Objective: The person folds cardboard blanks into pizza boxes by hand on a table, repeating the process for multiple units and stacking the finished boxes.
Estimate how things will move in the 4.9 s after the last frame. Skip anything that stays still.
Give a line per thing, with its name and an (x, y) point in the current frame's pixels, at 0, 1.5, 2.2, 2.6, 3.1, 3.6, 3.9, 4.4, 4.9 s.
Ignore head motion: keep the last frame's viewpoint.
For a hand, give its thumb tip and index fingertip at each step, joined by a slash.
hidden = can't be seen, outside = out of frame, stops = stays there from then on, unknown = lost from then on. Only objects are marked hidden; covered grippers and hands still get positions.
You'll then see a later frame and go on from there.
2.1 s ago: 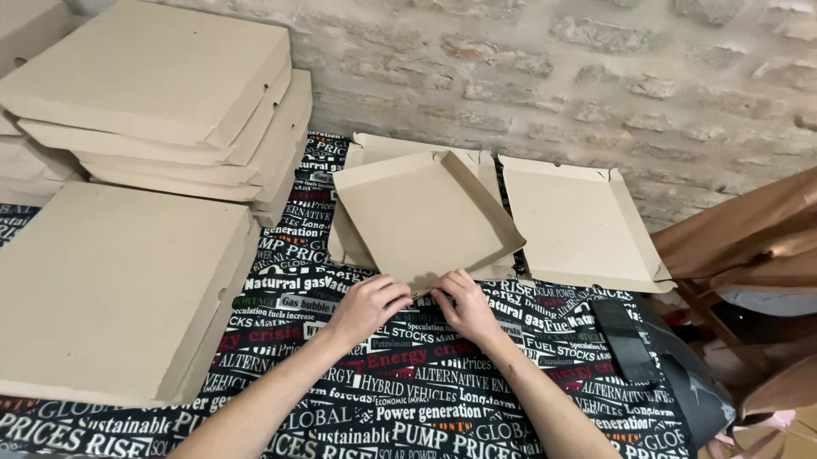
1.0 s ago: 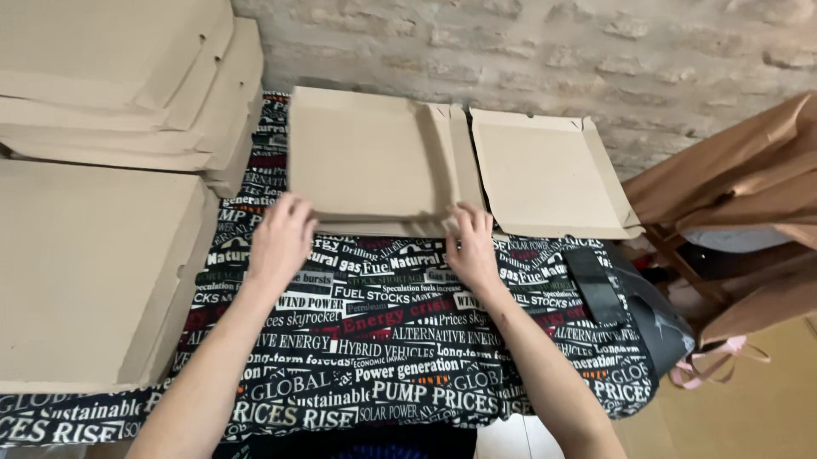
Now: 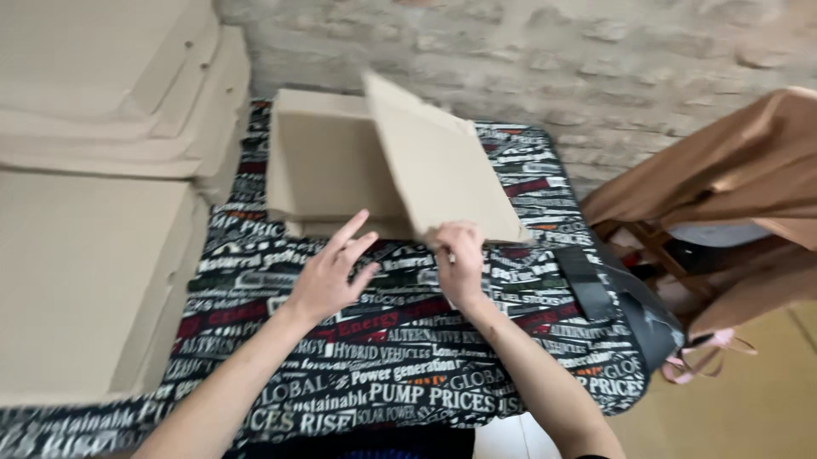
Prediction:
cardboard pizza box lid: (440, 172) (412, 184) (417, 185) (420, 183) (398, 177) (415, 181) stops
left hand: (376, 261)/(380, 236) (375, 260)/(374, 262) (378, 268)/(376, 273) (373, 268)/(374, 265) (328, 234)/(331, 211) (357, 247)/(357, 242) (375, 259)/(377, 263) (375, 262)/(378, 252) (376, 265)/(376, 242)
right hand: (436, 238)/(432, 242) (402, 263)/(397, 261) (399, 267)/(395, 267) (407, 265)/(402, 261) (427, 252)/(426, 249) (422, 252)/(418, 249) (416, 254)/(413, 255) (416, 257)/(414, 259) (419, 257)/(418, 254)

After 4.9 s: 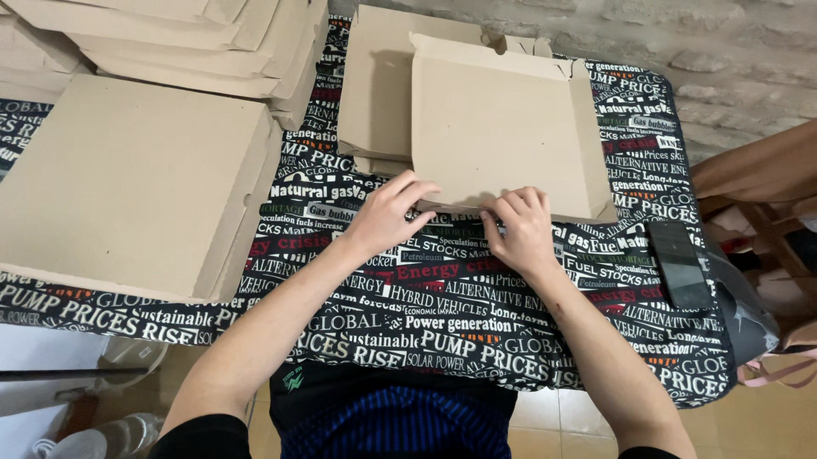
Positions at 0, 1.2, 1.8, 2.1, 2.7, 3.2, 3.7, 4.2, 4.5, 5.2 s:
cardboard pizza box lid: (507, 128) (455, 116) (475, 131) (484, 127) (487, 123) (483, 118) (457, 116) (459, 119) (458, 116) (466, 121)
left hand: (438, 214)/(441, 190) (360, 160)/(361, 156) (446, 237)/(438, 217) (441, 217)/(425, 221) (447, 215)/(441, 219) (439, 207)/(435, 206) (452, 233)/(467, 210) (429, 202)/(432, 202) (469, 246)/(473, 227) (443, 217)/(444, 222)
right hand: (485, 211)/(485, 208) (569, 189)/(553, 170) (494, 208)/(500, 205) (499, 206)/(506, 205) (495, 209)/(499, 209) (498, 205)/(500, 198) (478, 223)/(472, 215) (492, 214)/(479, 201) (494, 212)/(488, 214) (480, 204)/(481, 206)

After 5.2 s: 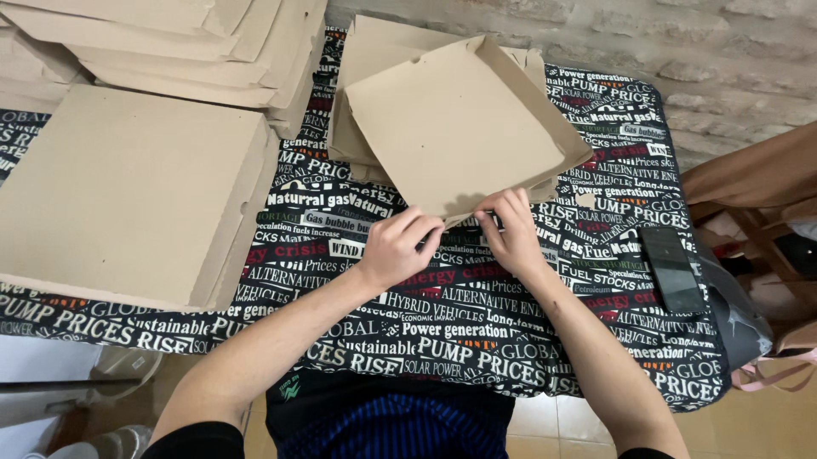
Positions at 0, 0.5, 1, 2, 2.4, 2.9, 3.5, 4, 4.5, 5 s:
cardboard pizza box base: (368, 61) (368, 61) (368, 61) (368, 61) (368, 61) (368, 61) (368, 61) (368, 61) (447, 102) (498, 129)
cardboard pizza box lid: (462, 130) (464, 130) (468, 110) (473, 141) (479, 138) (477, 137) (501, 129) (644, 141) (634, 144) (636, 145)
left hand: (441, 224)/(442, 229) (449, 231)/(451, 217) (411, 189)/(410, 186) (416, 212)/(423, 206) (447, 234)/(442, 234) (455, 240)/(456, 225) (439, 221)/(455, 207) (384, 183)/(385, 159) (362, 167)/(366, 164) (416, 203)/(417, 199)
right hand: (477, 211)/(478, 213) (471, 220)/(471, 222) (517, 200)/(517, 197) (484, 223)/(486, 223) (483, 224)/(483, 225) (475, 230)/(478, 231) (510, 206)/(510, 206) (618, 204)/(630, 194) (595, 222)/(607, 204) (480, 209)/(483, 183)

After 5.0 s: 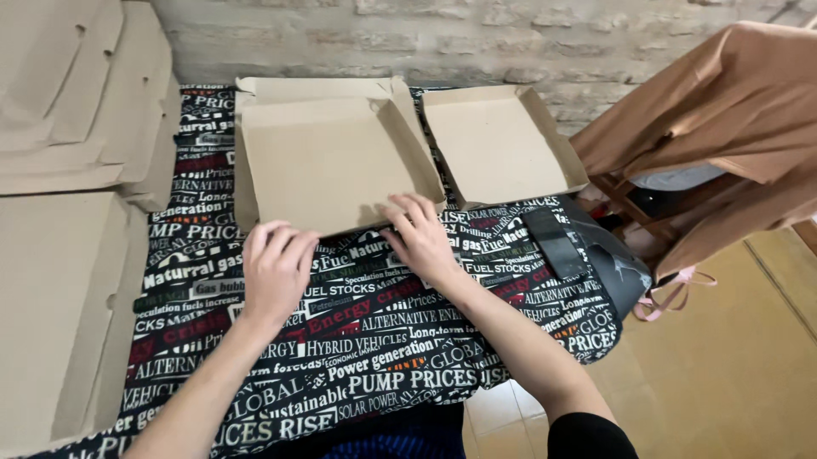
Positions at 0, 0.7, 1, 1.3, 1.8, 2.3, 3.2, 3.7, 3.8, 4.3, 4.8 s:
cardboard pizza box base: (334, 168) (322, 180) (316, 179) (304, 184) (337, 233) (358, 250) (348, 243) (348, 243) (348, 243) (331, 197) (338, 195)
cardboard pizza box lid: (499, 144) (499, 144) (497, 140) (477, 54) (443, 49) (387, 139) (347, 182) (355, 225) (355, 226) (329, 186) (333, 183)
left hand: (317, 241)/(317, 237) (277, 247)/(273, 225) (284, 242)/(278, 228) (281, 237)/(278, 223) (280, 248)/(274, 224) (330, 197)/(289, 182) (258, 146)/(272, 152) (280, 256)/(273, 215) (283, 259)/(276, 215) (248, 211)/(242, 191) (282, 258)/(260, 218)
right hand: (383, 231)/(379, 206) (466, 209)/(464, 182) (482, 195)/(480, 189) (527, 157)/(538, 148) (543, 162)/(541, 140) (481, 187)/(478, 168) (450, 250)/(451, 185) (449, 318)/(448, 254) (445, 308)/(449, 254) (430, 258)/(429, 198) (435, 262)/(437, 198)

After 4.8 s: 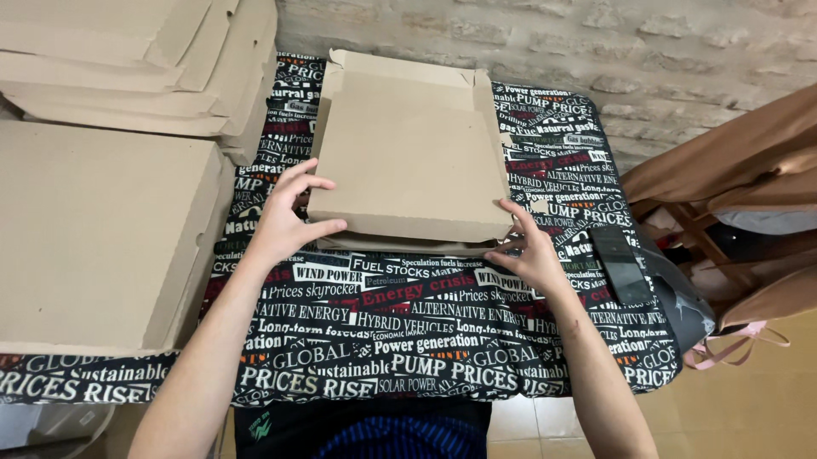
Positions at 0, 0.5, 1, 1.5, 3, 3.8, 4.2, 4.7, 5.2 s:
cardboard pizza box lid: (408, 163) (415, 169) (413, 168) (410, 172) (413, 173) (416, 169) (418, 144) (355, 157) (161, 196)
left hand: (346, 227)/(332, 186) (328, 257)/(341, 208) (320, 256)/(335, 210) (317, 254)/(329, 212) (321, 260)/(325, 215) (349, 218)/(344, 203) (349, 217)/(312, 176) (226, 297)/(210, 263) outside
right hand: (488, 259)/(503, 195) (498, 255)/(511, 199) (496, 259)/(504, 218) (493, 260)/(499, 216) (489, 263)/(491, 214) (496, 250)/(506, 200) (504, 235)/(515, 192) (502, 237)/(499, 216) (478, 253)/(468, 235)

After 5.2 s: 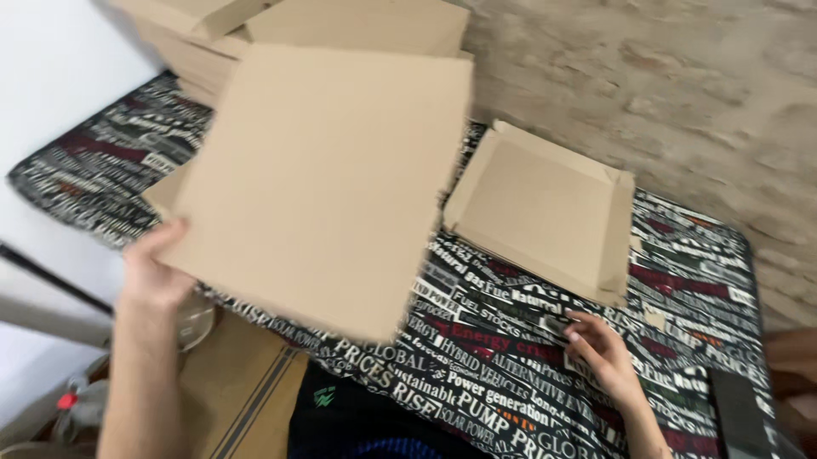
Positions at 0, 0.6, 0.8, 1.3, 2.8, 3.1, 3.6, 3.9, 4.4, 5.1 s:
cardboard pizza box lid: (325, 185) (239, 165) (241, 163) (242, 168) (266, 179) (260, 182) stops
left hand: (181, 226)/(203, 204) (284, 228)/(254, 192) (293, 235)/(272, 193) (242, 195)/(215, 176) (344, 221)/(340, 182) (449, 253)/(461, 233) (474, 239)/(473, 236) (480, 226)/(473, 228) (471, 252)/(474, 243) (459, 247)/(463, 241)
right hand: (573, 336)/(567, 315) (578, 333)/(569, 318) (576, 333)/(567, 319) (574, 336)/(565, 319) (567, 339)/(558, 323) (565, 336)/(560, 324) (557, 342)/(555, 328) stops

